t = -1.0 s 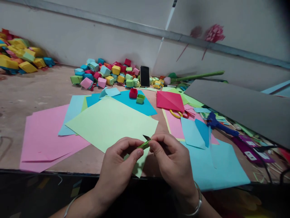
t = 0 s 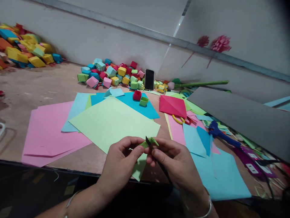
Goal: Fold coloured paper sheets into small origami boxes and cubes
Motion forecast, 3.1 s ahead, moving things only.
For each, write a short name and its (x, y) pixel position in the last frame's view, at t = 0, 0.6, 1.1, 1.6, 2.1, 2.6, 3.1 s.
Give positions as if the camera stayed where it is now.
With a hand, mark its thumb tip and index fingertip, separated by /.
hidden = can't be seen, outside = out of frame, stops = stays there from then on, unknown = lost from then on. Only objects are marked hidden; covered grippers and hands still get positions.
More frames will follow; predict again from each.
small folded green paper piece: (149, 143) (148, 146) (144, 148) (146, 158) (144, 149) (147, 151) (158, 159)
slim metal craft knife: (159, 161) (156, 159) (143, 142) (150, 154) (171, 155) (193, 157) (214, 158)
left hand: (146, 146)/(146, 144) (145, 146)/(146, 145) (148, 151)/(147, 145) (147, 160)/(140, 143) (142, 155)/(135, 158) (143, 157)/(137, 160) (151, 163)/(149, 164)
right hand: (151, 149)/(147, 141) (149, 150)/(146, 143) (153, 156)/(148, 144) (148, 153)/(150, 160) (149, 154)/(146, 144) (179, 144)/(174, 137) (166, 160)/(156, 156)

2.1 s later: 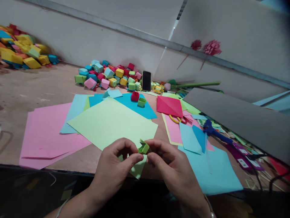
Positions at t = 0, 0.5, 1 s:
small folded green paper piece: (144, 148) (146, 149) (157, 156)
slim metal craft knife: (169, 152) (188, 152) (207, 153)
left hand: (141, 153)/(135, 156) (143, 155)/(137, 158) (150, 161)/(148, 161)
right hand: (148, 152)/(144, 142) (176, 142)/(171, 135) (164, 157)/(155, 154)

